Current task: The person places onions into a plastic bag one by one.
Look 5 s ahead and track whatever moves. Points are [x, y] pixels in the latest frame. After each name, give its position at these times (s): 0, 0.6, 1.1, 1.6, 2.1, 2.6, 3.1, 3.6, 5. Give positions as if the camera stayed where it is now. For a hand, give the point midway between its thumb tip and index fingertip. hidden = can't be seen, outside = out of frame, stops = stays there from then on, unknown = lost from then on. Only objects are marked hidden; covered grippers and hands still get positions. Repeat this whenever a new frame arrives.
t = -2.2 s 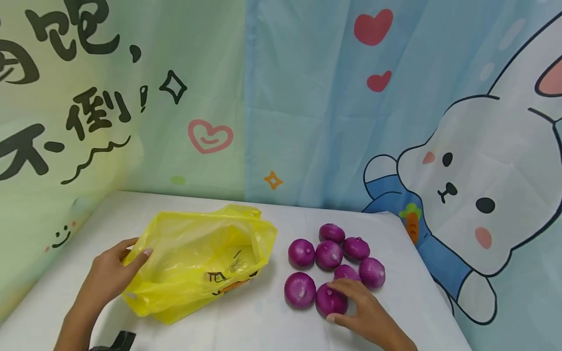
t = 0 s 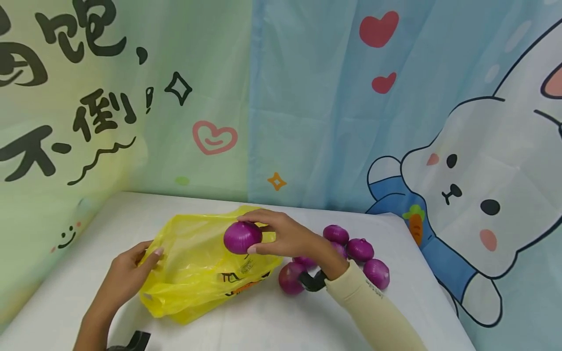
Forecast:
purple onion: [242, 238] [205, 249] [198, 248] [201, 252] [205, 254] [210, 256] stops
right hand: [252, 235] [212, 243] [204, 243] [205, 247] [209, 247] [214, 248] [212, 255] [235, 253] [298, 265]

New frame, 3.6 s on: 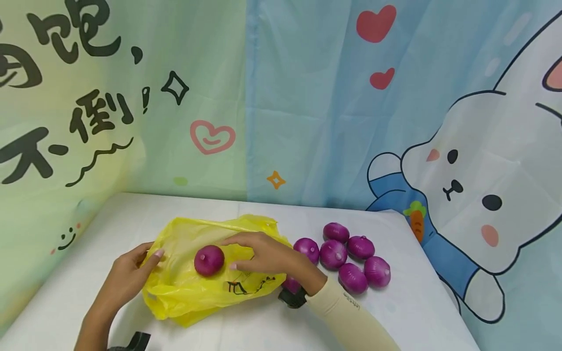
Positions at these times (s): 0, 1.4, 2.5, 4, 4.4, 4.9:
purple onion: [292, 284] [296, 274] [301, 263] [261, 239] [242, 240] [222, 241]
left hand: [173, 244] [171, 235] [172, 237] [178, 237] [181, 237] [184, 237]
right hand: [234, 253] [298, 264] [303, 260] [268, 237] [249, 236] [230, 239]

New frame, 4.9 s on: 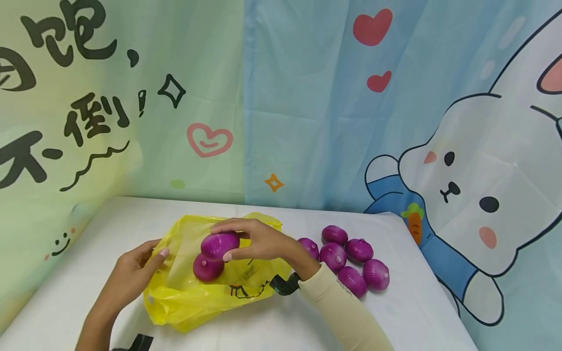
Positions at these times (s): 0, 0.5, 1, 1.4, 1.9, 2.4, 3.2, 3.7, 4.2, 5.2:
purple onion: [220, 245] [225, 245] [229, 246] [233, 249] [236, 260] stops
right hand: [228, 243] [228, 244] [232, 242] [236, 244] [238, 243] [240, 249] [271, 221] [295, 213] [307, 220] [306, 237]

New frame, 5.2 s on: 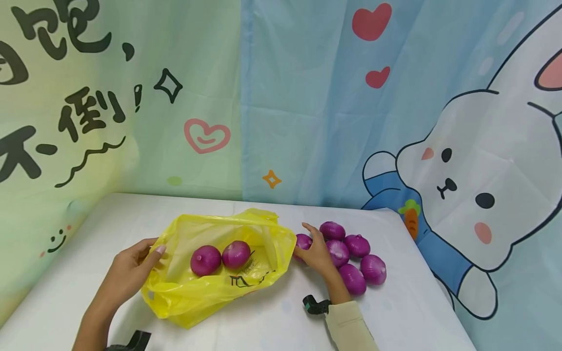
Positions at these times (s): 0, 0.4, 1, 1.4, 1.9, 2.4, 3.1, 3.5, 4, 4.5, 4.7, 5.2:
purple onion: [303, 245] [302, 244] [303, 240] [305, 234] [307, 229] [299, 225] [271, 237] [245, 246] [220, 250] [222, 243] [222, 239] [226, 236]
right hand: [303, 233] [300, 240] [301, 233] [305, 226] [306, 220] [300, 217] [273, 231] [247, 242] [218, 247] [221, 240] [221, 234] [230, 229]

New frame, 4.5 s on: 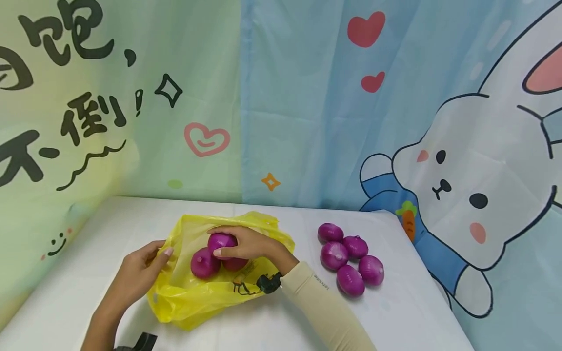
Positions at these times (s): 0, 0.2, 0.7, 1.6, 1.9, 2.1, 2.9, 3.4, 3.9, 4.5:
right hand: [221, 241] [220, 236] [230, 231] [228, 236] [228, 241] [230, 245] [258, 251] [283, 249] [305, 255] [341, 256]

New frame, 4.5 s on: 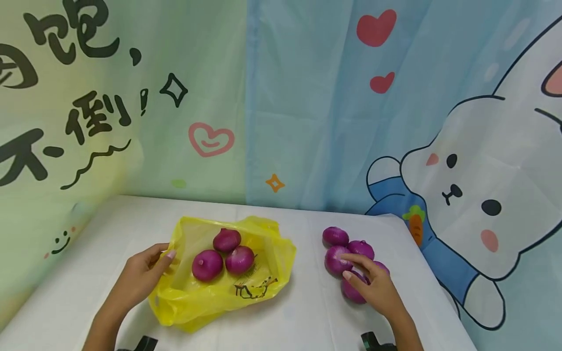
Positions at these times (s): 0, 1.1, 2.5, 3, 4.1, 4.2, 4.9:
purple onion: [354, 287] [354, 286] [347, 291] [345, 284] [321, 265] [315, 265] [275, 252]
right hand: [346, 261] [349, 271] [339, 283] [337, 277] [317, 259] [312, 259] [273, 249]

